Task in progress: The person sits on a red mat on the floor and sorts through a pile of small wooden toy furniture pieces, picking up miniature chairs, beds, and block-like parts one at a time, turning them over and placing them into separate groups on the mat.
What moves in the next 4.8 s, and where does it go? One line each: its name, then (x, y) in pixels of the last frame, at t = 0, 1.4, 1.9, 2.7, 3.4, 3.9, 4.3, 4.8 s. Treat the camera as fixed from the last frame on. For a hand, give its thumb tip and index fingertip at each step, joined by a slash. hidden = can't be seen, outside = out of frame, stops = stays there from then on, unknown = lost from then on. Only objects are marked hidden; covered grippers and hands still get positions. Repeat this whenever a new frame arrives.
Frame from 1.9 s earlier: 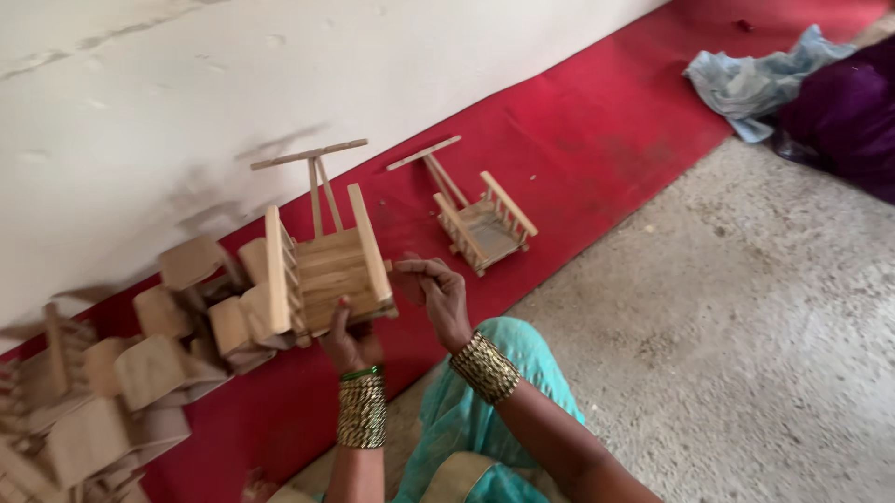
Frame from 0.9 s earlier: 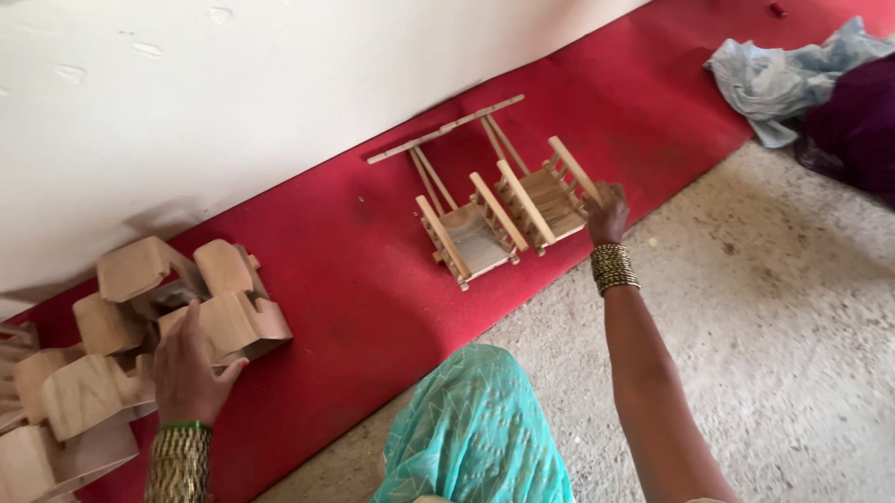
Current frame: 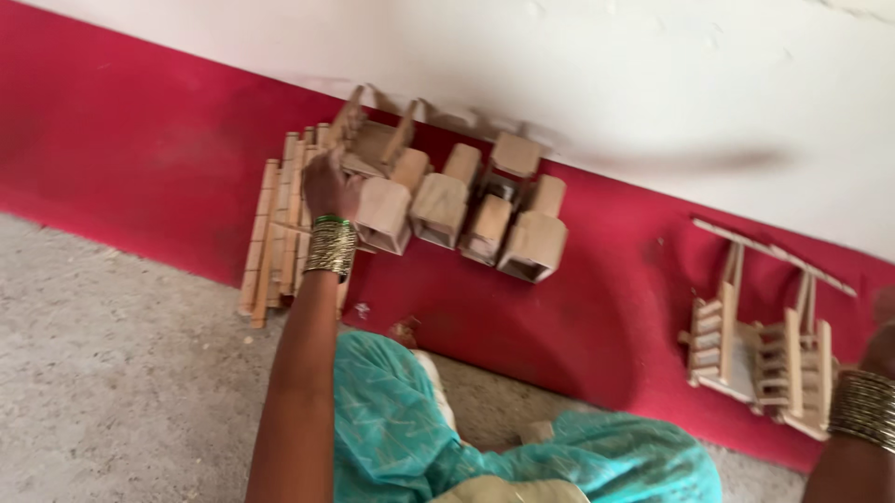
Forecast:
wooden toy cart with railed sides: (372, 144) (385, 6) (587, 151) (525, 241) (524, 226) (533, 230) (531, 237) (523, 231)
left hand: (364, 176)/(341, 150) (341, 155)/(303, 129) (556, 284)/(552, 242) (513, 272)/(503, 246) (500, 267)/(503, 245) (500, 255)/(505, 241) (488, 256)/(508, 245) (477, 246)/(500, 235)
right hand: (867, 288)/(854, 273) (684, 238)/(666, 233) (700, 163)/(694, 154) (587, 210)/(588, 185) (501, 244)/(493, 230) (515, 233)/(518, 204) (551, 208)/(550, 209) (537, 211)/(534, 199)

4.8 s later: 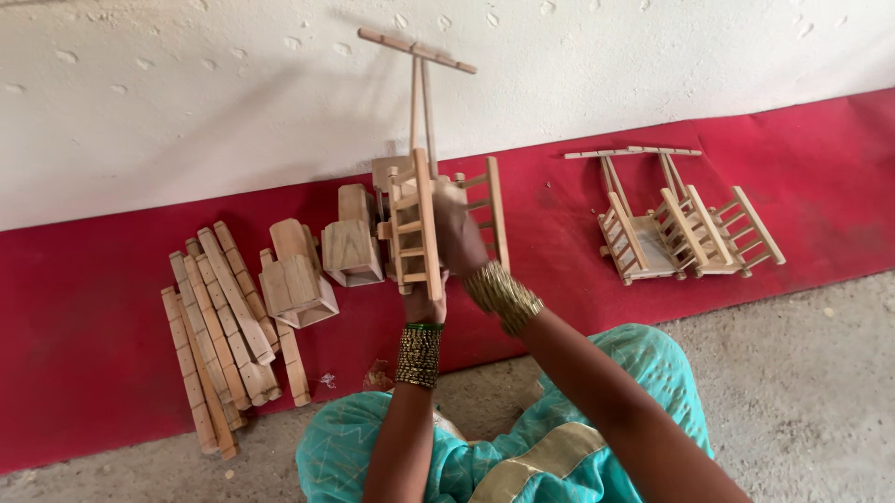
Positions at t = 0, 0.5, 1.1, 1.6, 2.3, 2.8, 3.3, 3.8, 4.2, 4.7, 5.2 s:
wooden toy cart with railed sides: (443, 226) (437, 226) (451, 235) (431, 232) (392, 239) (430, 257) (436, 258) (440, 256) (476, 252) stops
small piece of sandpaper: (447, 189) (440, 145) (464, 164) (483, 179) (489, 146) (492, 121) (474, 169) (548, 117) (525, 136) (534, 138) (479, 224)
left hand: (403, 258)/(418, 239) (435, 257)/(394, 234) (431, 255)/(400, 230) (411, 262)/(399, 250) (376, 266)/(384, 250) (408, 271)/(388, 254) (400, 266)/(394, 250) (418, 266)/(404, 237) (489, 292)/(503, 273) (493, 301)/(513, 281) (496, 297)/(518, 280)
right hand: (435, 203)/(428, 195) (458, 155)/(448, 150) (475, 204)/(462, 201) (501, 201)/(490, 198) (494, 259)/(466, 255) (521, 153)/(493, 138) (509, 173)/(495, 160) (576, 125)/(552, 121) (549, 155)/(523, 157) (559, 158)/(539, 147) (519, 234)/(495, 229)

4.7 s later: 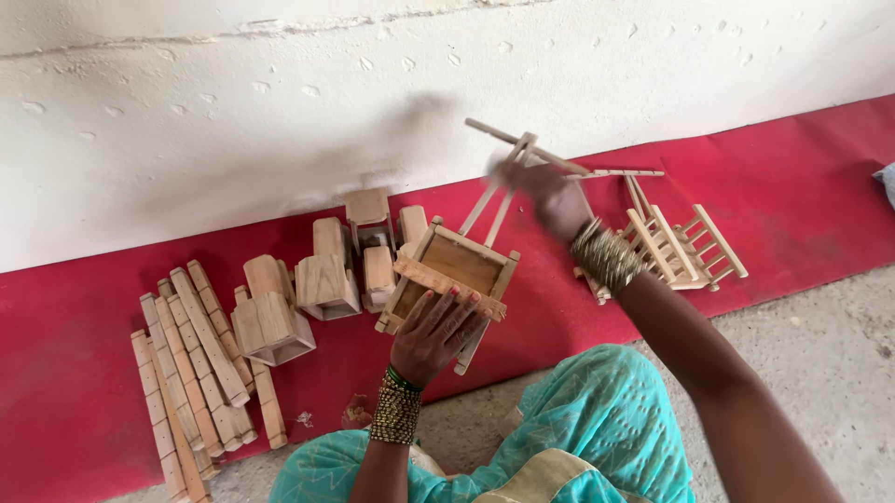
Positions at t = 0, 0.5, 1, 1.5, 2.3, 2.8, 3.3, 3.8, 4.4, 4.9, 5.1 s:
wooden toy cart with railed sides: (450, 284) (451, 287) (458, 291) (447, 286) (401, 268) (492, 242) (778, 193) (787, 227) (760, 253) stops
small piece of sandpaper: (498, 169) (448, 255) (467, 262) (487, 269) hidden hidden hidden hidden (807, 321) (863, 318) (884, 317)
left hand: (466, 331)/(484, 311) (470, 326)/(490, 309) (480, 335)/(502, 322) (470, 326)/(480, 312) (385, 283)/(354, 276) (517, 276)/(463, 259) (475, 337)/(481, 290) (371, 317)/(361, 289) (395, 331)/(389, 305) stops
right hand: (523, 187)/(504, 177) (488, 263)/(464, 260) (473, 287)/(456, 264) (504, 279)/(490, 282) (500, 297)/(482, 314) (505, 252)/(497, 252) (756, 226)/(740, 222) (777, 236)/(777, 237) (827, 307)/(822, 309) outside outside

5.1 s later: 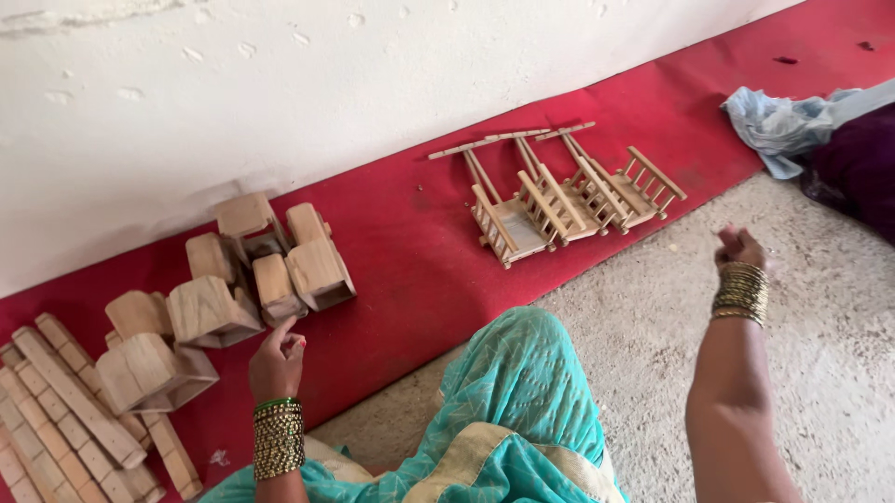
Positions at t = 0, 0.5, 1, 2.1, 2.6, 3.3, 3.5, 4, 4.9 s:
wooden toy tractor body: (319, 260) (319, 260) (319, 260) (329, 273) (336, 278) (340, 278) stops
small piece of sandpaper: (729, 231) hidden hidden hidden hidden hidden hidden (373, 294) (329, 319)
left hand: (301, 340)/(291, 317) (315, 334)/(304, 310) (315, 325)/(304, 313) (360, 325)/(310, 282) (366, 308)/(333, 285) (367, 313)/(328, 286) (368, 312)/(328, 285) (367, 317)/(312, 271) (362, 314)/(328, 305)
right hand: (745, 213)/(738, 213) (420, 223)/(414, 218) (301, 296)/(299, 261) (342, 322)/(307, 285) (362, 322)/(333, 289) (365, 316)/(345, 301) (370, 307)/(340, 294) (392, 300)/(376, 295) (364, 332)/(341, 322)

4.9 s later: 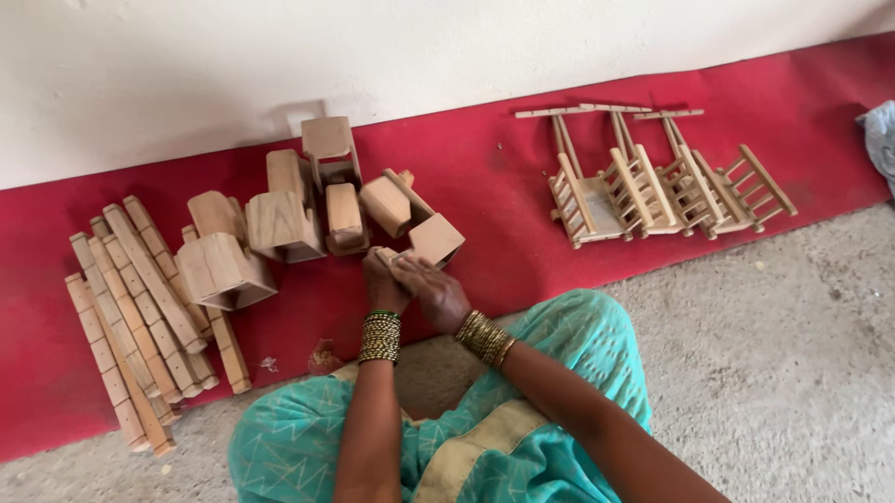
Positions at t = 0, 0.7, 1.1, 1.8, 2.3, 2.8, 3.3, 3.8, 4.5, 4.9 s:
wooden toy tractor body: (411, 226) (413, 227) (414, 226) (413, 226) (411, 228) (412, 229) (415, 227) (416, 225) (436, 224) (461, 260)
small piece of sandpaper: (390, 260) (436, 226) (459, 209) hidden hidden hidden hidden hidden (480, 207) (471, 219)
left hand: (420, 262)/(389, 246) (421, 271)/(396, 251) (424, 275)/(385, 235) (425, 277)/(382, 232) (422, 281)/(384, 231) (423, 273)/(395, 233) (426, 280)/(384, 235) (425, 284)/(385, 235) (431, 248)/(453, 218) (483, 307)/(508, 289)
right hand: (421, 280)/(401, 265) (449, 219)/(451, 216) (463, 213)/(459, 211) (438, 265)/(417, 248) (437, 253)/(417, 230) (437, 258)/(416, 241) (444, 252)/(424, 235) (448, 253)/(420, 235) (489, 214)/(480, 196) (484, 199)/(467, 199)

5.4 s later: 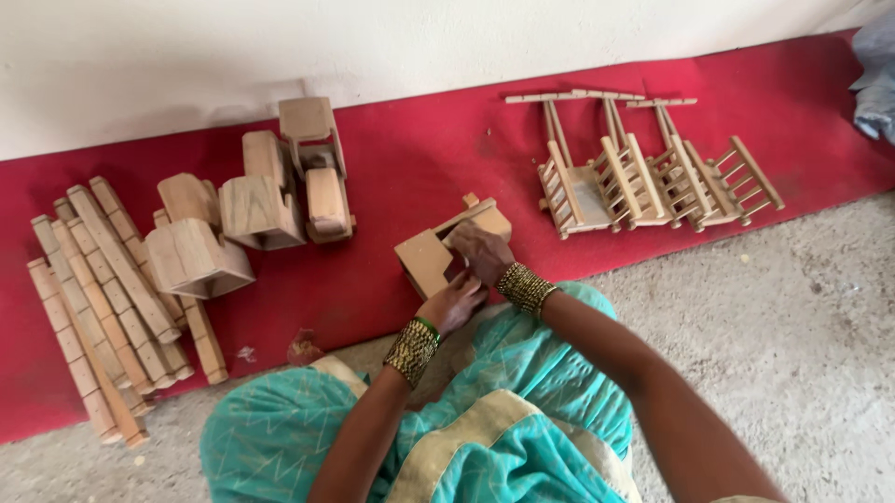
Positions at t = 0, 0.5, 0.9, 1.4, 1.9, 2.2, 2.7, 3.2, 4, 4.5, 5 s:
wooden toy tractor body: (450, 246) (456, 250) (456, 248) (431, 219) (416, 216) (409, 209) (427, 188) (424, 185) (427, 190) (426, 190) (427, 199)
left hand: (475, 305)/(487, 287) (476, 300)/(485, 286) (464, 297)/(472, 290) (419, 218)/(432, 184) (467, 199)/(437, 155) (466, 183)/(434, 154) (429, 160)/(418, 154) (421, 153)/(416, 145) (442, 186)/(413, 160) (443, 188)/(413, 160) (438, 209)/(413, 175)
right hand: (465, 236)/(456, 226) (497, 223)/(479, 217) (441, 267)/(410, 266) (466, 169)/(457, 171) (478, 174)/(464, 167) (472, 149)/(459, 144) (425, 156)/(410, 137) (414, 156)/(410, 140) (475, 163)/(458, 168) (452, 158)/(437, 138) (481, 173)/(470, 159)

